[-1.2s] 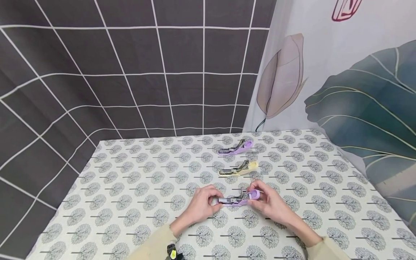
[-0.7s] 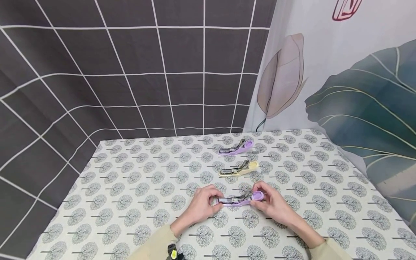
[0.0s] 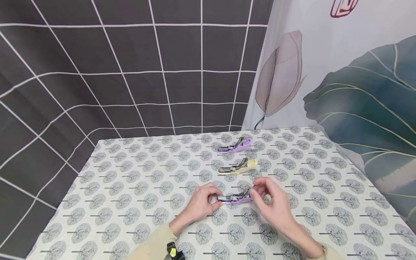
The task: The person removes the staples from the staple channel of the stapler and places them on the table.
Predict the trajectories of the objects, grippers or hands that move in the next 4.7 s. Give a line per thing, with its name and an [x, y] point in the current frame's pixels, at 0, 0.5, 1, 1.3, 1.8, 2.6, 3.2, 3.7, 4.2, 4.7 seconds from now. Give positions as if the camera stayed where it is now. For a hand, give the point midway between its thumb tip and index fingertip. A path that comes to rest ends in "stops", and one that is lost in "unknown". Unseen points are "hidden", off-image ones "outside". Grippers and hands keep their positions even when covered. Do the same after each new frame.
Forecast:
purple stapler: [239, 198] [241, 194] [242, 193] [242, 193] [243, 192] stops
right hand: [253, 191] [231, 204] [229, 202] [229, 201] stops

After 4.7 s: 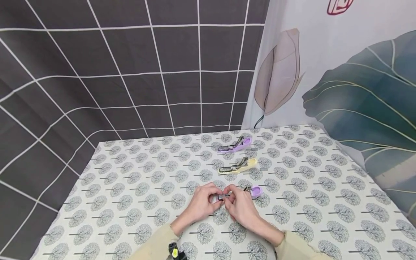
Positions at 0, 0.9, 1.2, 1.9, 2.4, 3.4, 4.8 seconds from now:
purple stapler: [246, 191] [228, 199] [230, 200] [240, 198] stops
silver strip of staples: [224, 195] [227, 192] [230, 192] [250, 181] [264, 178] [276, 186] [276, 196]
right hand: [227, 199] [230, 196] [234, 195] [255, 184] [269, 180] [280, 188] [276, 199]

